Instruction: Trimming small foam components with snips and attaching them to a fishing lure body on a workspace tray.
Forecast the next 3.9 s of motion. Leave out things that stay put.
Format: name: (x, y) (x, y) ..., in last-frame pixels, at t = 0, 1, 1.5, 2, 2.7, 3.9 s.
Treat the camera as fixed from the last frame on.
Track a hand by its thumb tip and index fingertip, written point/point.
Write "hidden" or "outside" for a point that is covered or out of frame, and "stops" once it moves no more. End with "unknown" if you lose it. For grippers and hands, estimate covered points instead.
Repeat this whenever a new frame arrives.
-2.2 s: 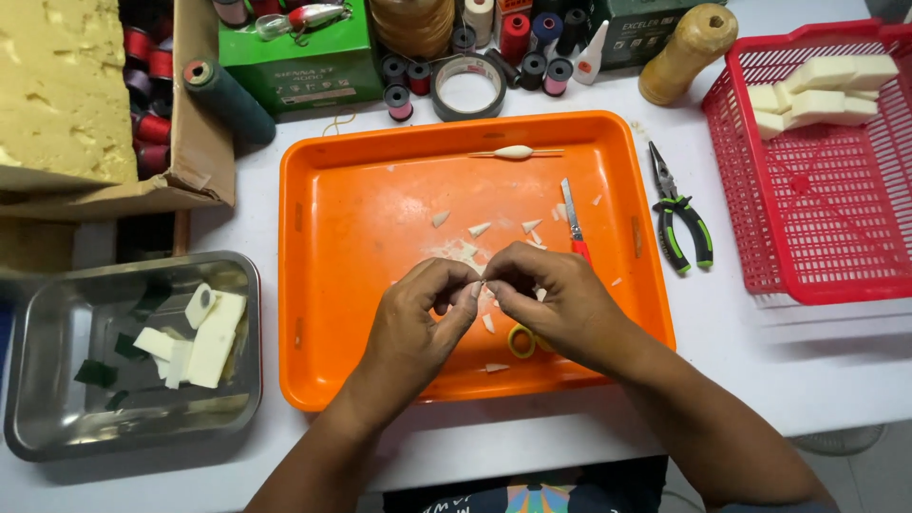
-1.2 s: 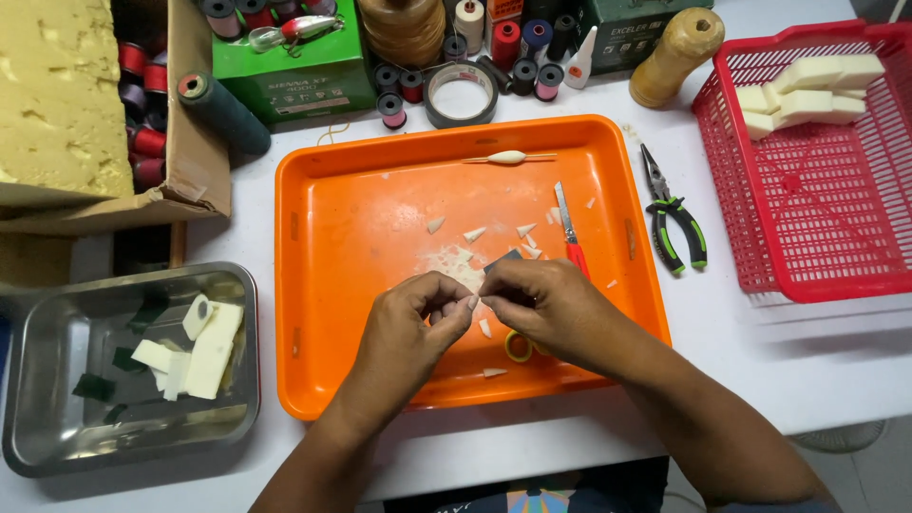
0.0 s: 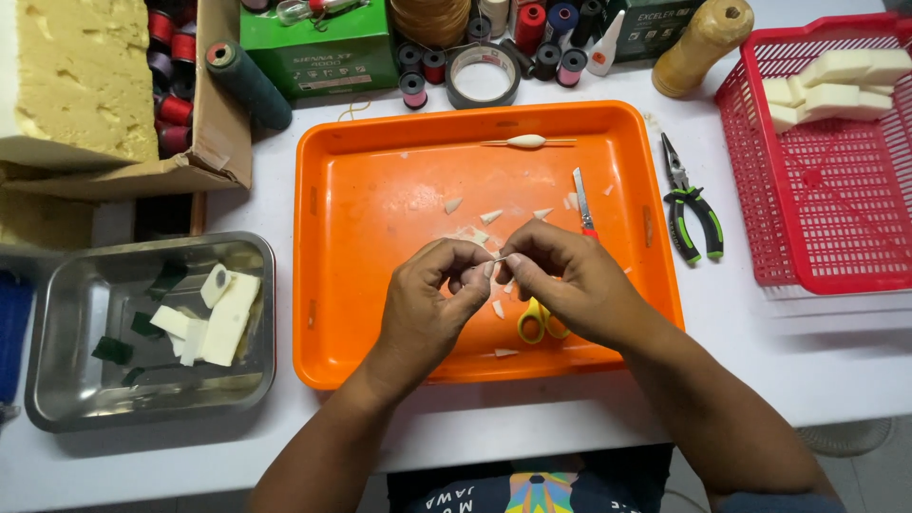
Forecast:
left hand: (489, 269)/(490, 265) (493, 265)/(489, 268) (492, 269)/(490, 282) (483, 278)/(482, 284) (487, 276)/(485, 285) (498, 276)/(496, 286)
right hand: (511, 262)/(495, 265) (504, 264)/(491, 276) (505, 268)/(501, 292) (507, 272)/(491, 286) (499, 276)/(486, 272) (511, 281)/(501, 278)

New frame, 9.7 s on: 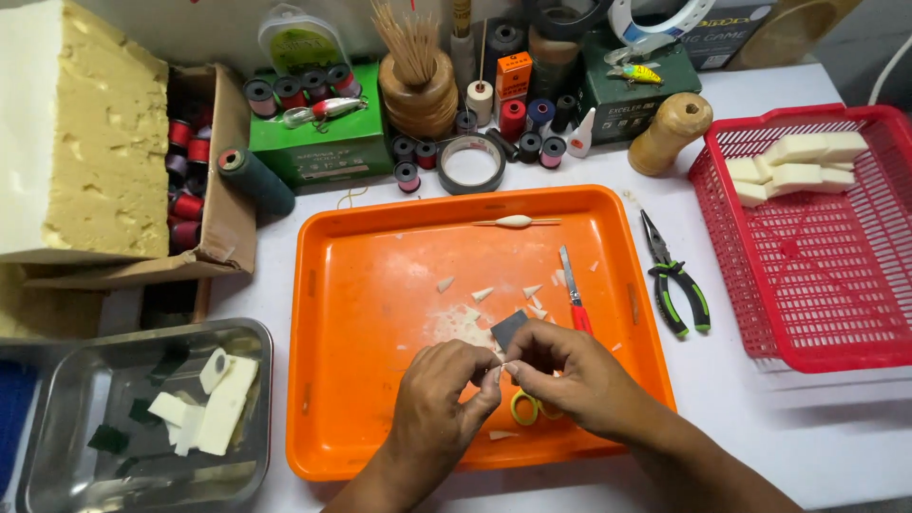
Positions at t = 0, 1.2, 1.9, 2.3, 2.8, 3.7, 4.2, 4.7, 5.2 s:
thin pale wire strand: (503, 365) (515, 374) (530, 336) (532, 345) (525, 349) (527, 340) (528, 346) (529, 355) (527, 359)
left hand: (498, 373)/(495, 370) (509, 380)/(499, 390) (522, 337)/(515, 346) (527, 349)/(520, 354) (519, 351)/(514, 353) (520, 346)/(521, 337) (519, 350)/(516, 350) (527, 359)/(524, 359) (524, 360)/(517, 363)
right hand: (508, 367)/(514, 375) (518, 374)/(543, 397) (539, 341)/(528, 338) (538, 350)/(527, 358) (530, 357)/(515, 358) (533, 348)/(526, 347) (537, 350)/(526, 336) (539, 359)/(530, 355) (531, 361)/(525, 370)

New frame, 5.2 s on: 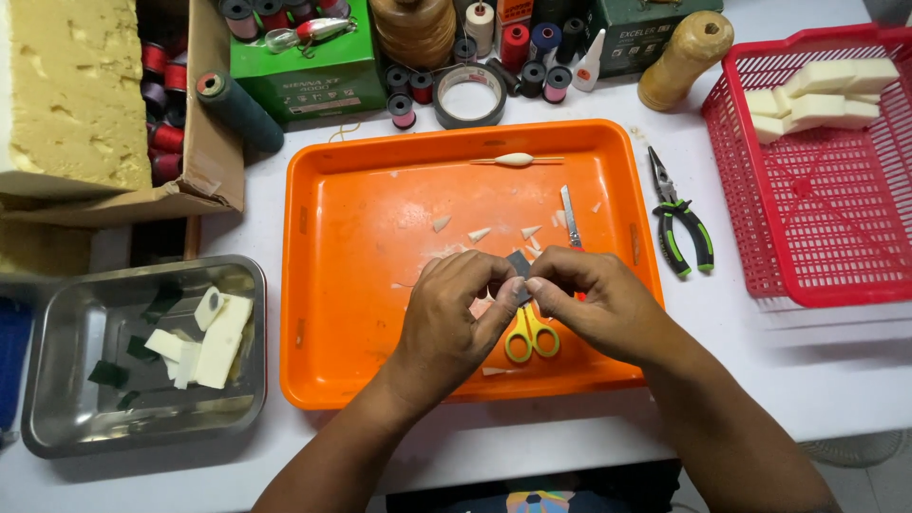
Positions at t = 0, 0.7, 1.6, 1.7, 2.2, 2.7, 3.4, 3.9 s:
thin pale wire strand: (524, 282) (524, 294) (528, 252) (518, 209) (484, 239) (460, 204) (505, 278) (494, 269)
left hand: (521, 281)/(514, 285) (516, 292)/(512, 301) (506, 267)/(483, 223) (464, 252)/(441, 215) (506, 272)/(518, 267) (426, 251)/(440, 255) (504, 289)/(514, 292) (482, 275)/(489, 282)
right hand: (529, 285)/(522, 295) (531, 298)/(518, 312) (531, 268)/(522, 270) (551, 251)/(542, 258) (512, 300)/(504, 302) (699, 235)/(685, 232) (525, 280)/(505, 282) (516, 267)/(507, 275)

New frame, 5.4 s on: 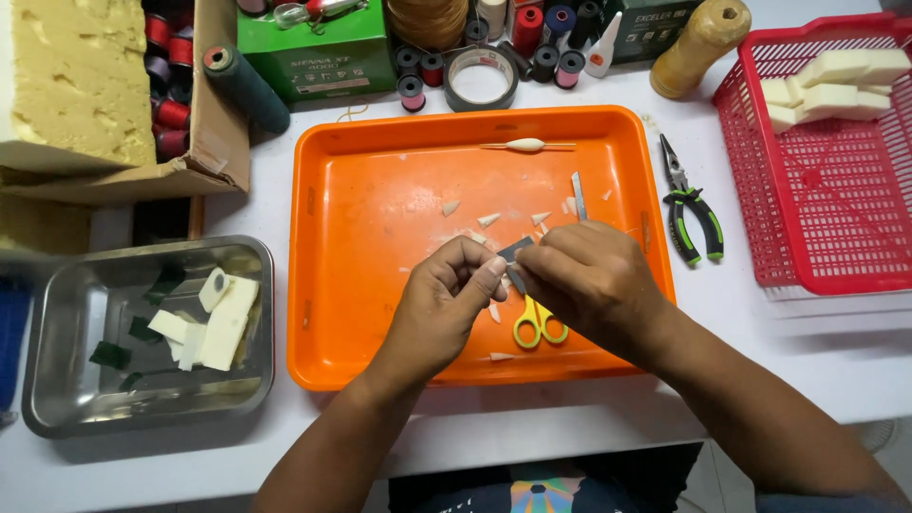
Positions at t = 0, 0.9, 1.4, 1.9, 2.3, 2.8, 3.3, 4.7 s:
left hand: (504, 263)/(507, 274) (502, 260)/(503, 272) (491, 254)/(501, 261) (501, 257)/(502, 267) (495, 257)/(500, 276) (488, 254)/(488, 272) (495, 257)/(498, 273) (487, 251)/(499, 266)
right hand: (515, 263)/(522, 269) (524, 265)/(509, 265) (534, 255)/(522, 250) (526, 257)/(513, 258) (522, 272)/(503, 271) (524, 267)/(500, 253) (508, 272)/(501, 262) (525, 258)/(516, 252)

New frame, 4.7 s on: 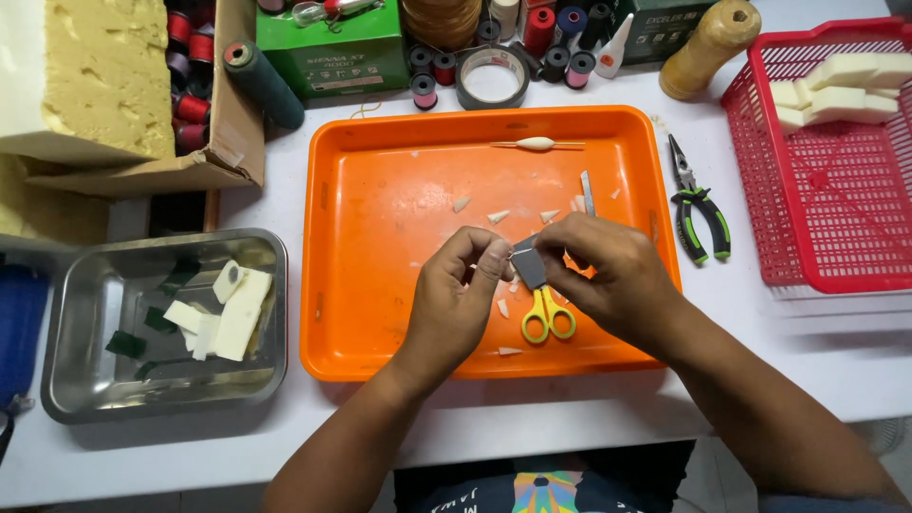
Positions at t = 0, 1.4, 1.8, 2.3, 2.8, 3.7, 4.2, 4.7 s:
thin pale wire strand: (522, 249) (512, 254) (518, 255) (521, 232) (547, 210) (494, 167) (504, 191) (512, 209)
green and black needle-nose pliers: (691, 195) (691, 195) (691, 195) (691, 195) (691, 195) (542, 262) (495, 263) (502, 261)
left hand: (501, 244)/(511, 260) (510, 255)/(513, 268) (514, 256)/(516, 271) (499, 244)/(497, 253) (487, 229)/(485, 241) (433, 194)/(443, 205) (450, 214)/(456, 223) (468, 231)/(474, 236)
right hand: (537, 253)/(528, 246) (531, 258)/(523, 263) (525, 263)/(523, 263) (579, 243)/(581, 205) (677, 231)/(715, 213) (526, 283)/(512, 296) (486, 287)/(474, 257) (497, 285)/(486, 266)

